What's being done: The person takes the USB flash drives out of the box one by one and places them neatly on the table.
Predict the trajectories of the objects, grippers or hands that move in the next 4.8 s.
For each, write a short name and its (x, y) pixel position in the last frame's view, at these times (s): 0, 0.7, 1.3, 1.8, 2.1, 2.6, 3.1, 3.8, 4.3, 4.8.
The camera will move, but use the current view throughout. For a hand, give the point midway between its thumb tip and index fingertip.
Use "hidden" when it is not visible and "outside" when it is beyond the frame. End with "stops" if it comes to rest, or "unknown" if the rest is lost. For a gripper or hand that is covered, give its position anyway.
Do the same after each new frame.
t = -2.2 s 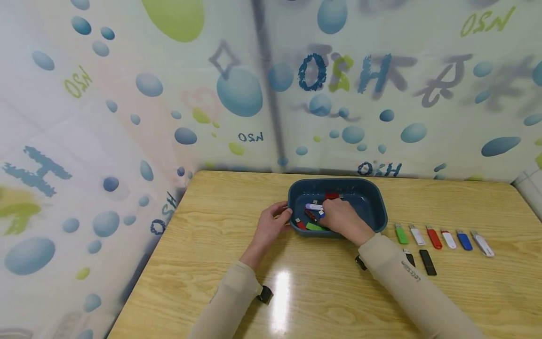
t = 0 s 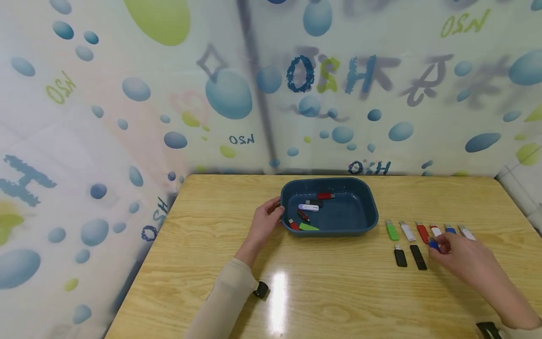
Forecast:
blue USB flash drive: (434, 245) (435, 254) (435, 256) (436, 260) hidden hidden hidden hidden hidden hidden
left hand: (278, 202) (279, 201) (279, 201) (278, 201) (278, 202) (278, 202) (273, 191) (307, 198) (308, 208) (308, 211)
right hand: (429, 248) (432, 260) (432, 262) (409, 227) (379, 211) (370, 209) stops

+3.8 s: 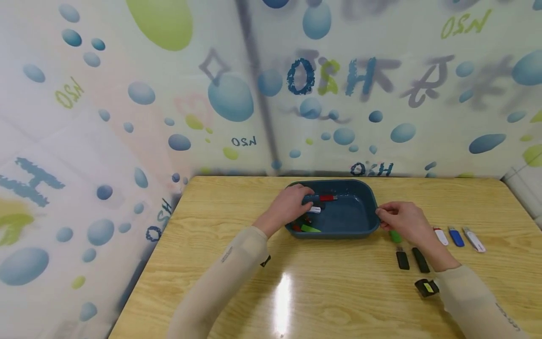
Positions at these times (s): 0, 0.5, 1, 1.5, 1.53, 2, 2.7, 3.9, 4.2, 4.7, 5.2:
white and lilac USB flash drive: (314, 209) (315, 210) (316, 211) (317, 203) (317, 201) (290, 191) (258, 219) (247, 238) stops
left hand: (308, 199) (309, 209) (310, 213) (312, 204) (312, 203) (288, 194) (256, 220) (244, 238) (245, 238) (246, 239) (246, 225)

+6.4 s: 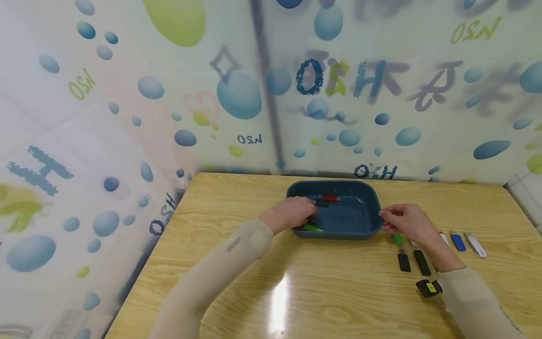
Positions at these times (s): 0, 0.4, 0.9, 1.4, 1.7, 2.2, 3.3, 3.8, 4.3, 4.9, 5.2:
black and dark red USB flash drive: hidden hidden (314, 214) (315, 213) (315, 212) (310, 202) (253, 212) (240, 225) (240, 232) stops
left hand: (305, 219) (307, 214) (311, 214) (312, 217) (311, 215) (306, 208) (252, 216) (238, 228) (238, 233) (238, 232) (243, 214)

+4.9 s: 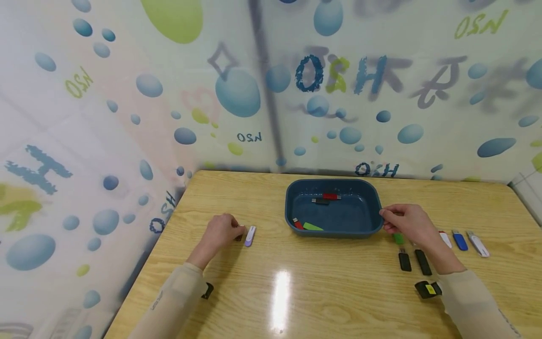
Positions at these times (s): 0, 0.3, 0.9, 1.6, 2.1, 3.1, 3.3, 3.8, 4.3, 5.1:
lime green USB flash drive: (313, 227) (313, 227) (313, 227) (313, 227) (316, 227) (318, 222) (316, 216) (300, 205) (273, 208) (237, 217)
left hand: (238, 230) (243, 212) (304, 214) (313, 225) (313, 224) (313, 222) (312, 218) (295, 209) (268, 212) (234, 219)

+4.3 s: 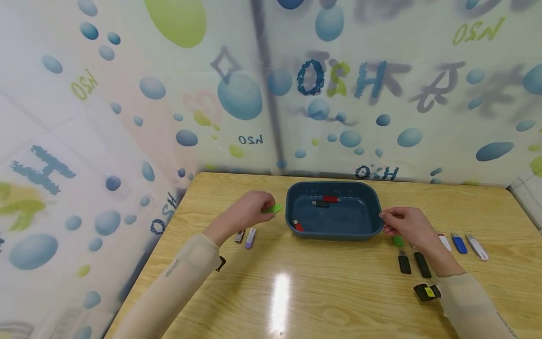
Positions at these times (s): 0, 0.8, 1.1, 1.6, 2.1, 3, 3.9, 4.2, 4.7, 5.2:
lime green USB flash drive: (274, 209) (238, 218) (231, 224) (227, 229) stops
left hand: (269, 213) (235, 221) (227, 226) (223, 233) (223, 236) (224, 230) (301, 213) (302, 218) (306, 223) (309, 217)

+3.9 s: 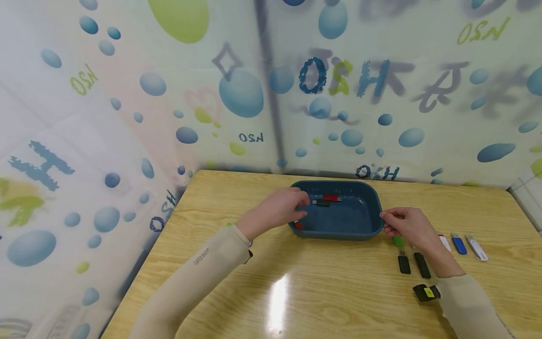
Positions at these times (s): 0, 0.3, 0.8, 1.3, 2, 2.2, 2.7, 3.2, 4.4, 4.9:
small red USB flash drive: (299, 226) (299, 226) hidden hidden hidden hidden (314, 214) (291, 198) (208, 224) (212, 229)
left hand: (302, 212) (303, 217) (306, 222) (309, 216) (306, 210) (307, 211) (309, 215) (290, 201) (208, 227) (211, 232)

